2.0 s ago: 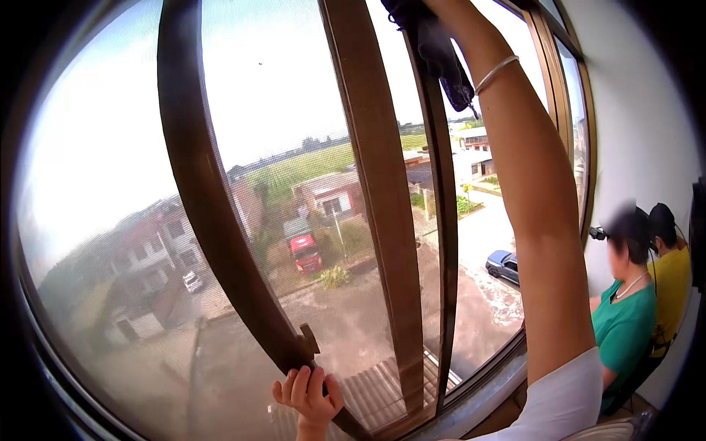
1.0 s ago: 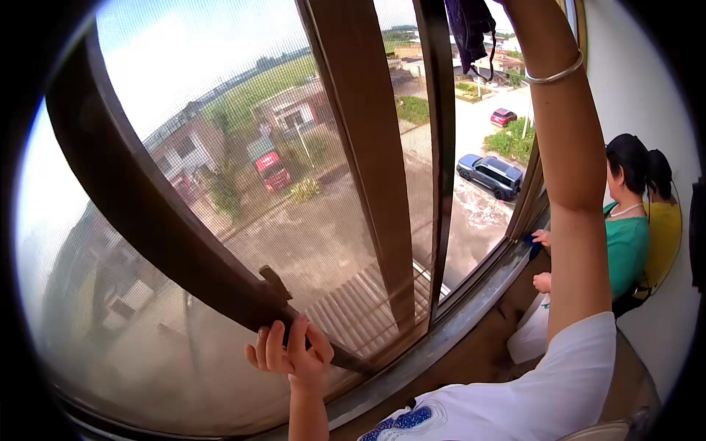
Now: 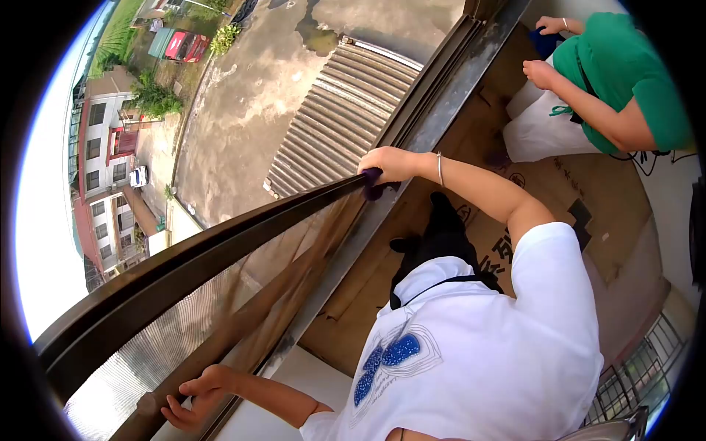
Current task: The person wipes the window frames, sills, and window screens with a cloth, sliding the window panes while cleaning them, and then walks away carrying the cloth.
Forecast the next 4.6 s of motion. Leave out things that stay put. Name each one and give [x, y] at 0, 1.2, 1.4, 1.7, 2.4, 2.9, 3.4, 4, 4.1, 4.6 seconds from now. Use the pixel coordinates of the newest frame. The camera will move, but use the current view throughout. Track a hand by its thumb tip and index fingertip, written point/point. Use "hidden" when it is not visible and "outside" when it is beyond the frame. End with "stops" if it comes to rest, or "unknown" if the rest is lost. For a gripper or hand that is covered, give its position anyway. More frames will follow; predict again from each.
dark purple cloth: [375, 183] [130, 302] [330, 217] [278, 247] hidden hidden hidden hidden hidden hidden
left hand: [178, 391]/[166, 399] [175, 395]/[165, 395] [177, 394]/[167, 394] [177, 394]/[168, 392] [200, 394]/[193, 393] [199, 369]/[194, 369] [202, 364]/[192, 366] [195, 356]/[183, 357] [194, 358]/[182, 358] [186, 377]/[178, 378]
right hand: [373, 185]/[364, 177] [96, 299]/[67, 276] [304, 211]/[284, 197] [254, 239]/[230, 224] unknown

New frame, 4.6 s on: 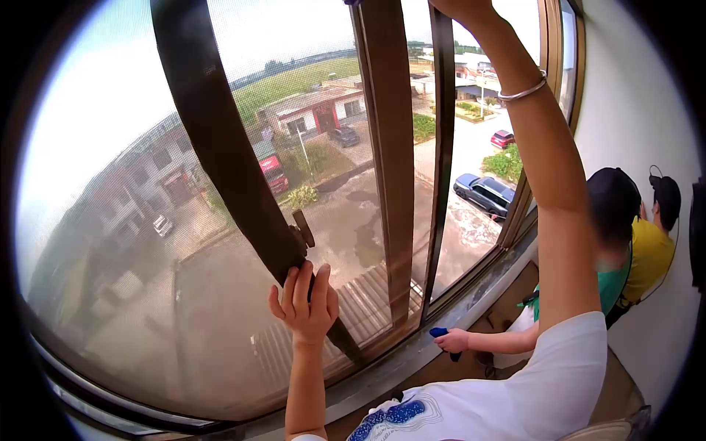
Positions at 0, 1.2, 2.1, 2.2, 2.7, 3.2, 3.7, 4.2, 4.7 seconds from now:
dark purple cloth: [353, 2] [402, 347] [286, 304] [188, 222] [325, 298] [383, 391] [435, 419] outside outside
left hand: [320, 280]/[324, 269] [394, 347]/[391, 331] [272, 323]/[250, 297] [182, 240]/[162, 211] [335, 304]/[338, 290] [386, 385]/[383, 377] [447, 406]/[443, 404] outside/[482, 440] outside
right hand: outside [419, 362]/[414, 358] [439, 345]/[449, 364] [439, 345]/[450, 363] [440, 346]/[449, 363] outside outside unknown

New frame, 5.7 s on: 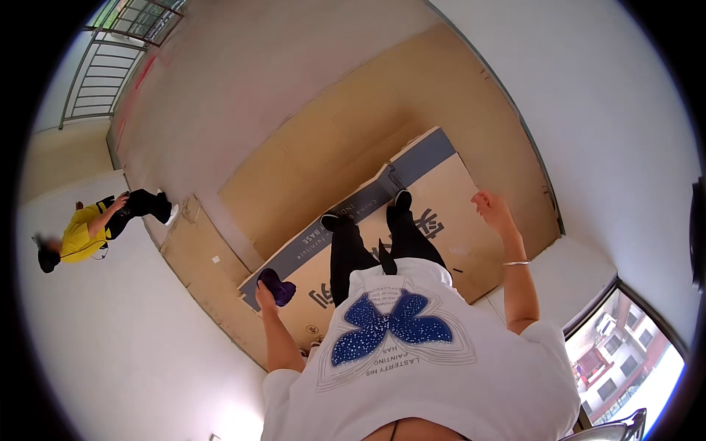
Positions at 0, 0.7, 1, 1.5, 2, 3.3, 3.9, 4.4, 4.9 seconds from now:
dark purple cloth: [277, 288] [296, 265] [248, 174] [232, 115] [222, 96] outside outside hidden hidden
left hand: [257, 280]/[261, 281] [274, 257]/[280, 261] [231, 170]/[238, 176] [215, 112]/[224, 114] [204, 94]/[211, 100] outside unknown
right hand: [476, 198]/[473, 203] [446, 96]/[445, 102] [418, 78]/[418, 85] [404, 109]/[404, 114] outside/[348, 3] outside unknown

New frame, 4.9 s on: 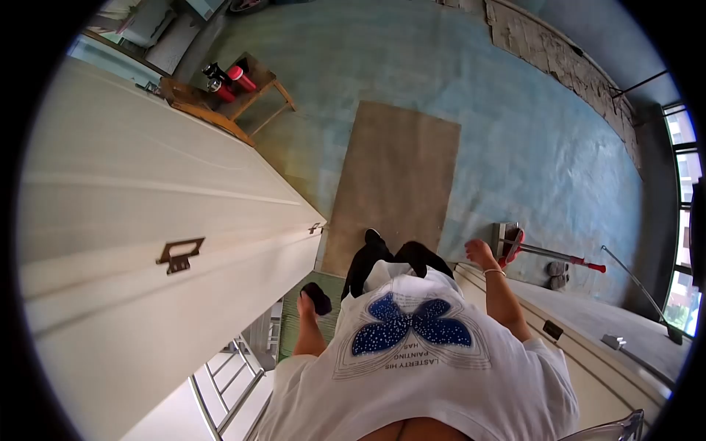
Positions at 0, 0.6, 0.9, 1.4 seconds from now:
dark purple cloth: [317, 298] [289, 116] [279, 125] [248, 20]
left hand: [300, 288]/[302, 291] [275, 105]/[279, 114] [264, 117]/[271, 127] [239, 18]/[242, 25]
right hand: [469, 245]/[465, 249] [463, 119]/[461, 121] [384, 8]/[382, 13] [386, 19]/[385, 22]

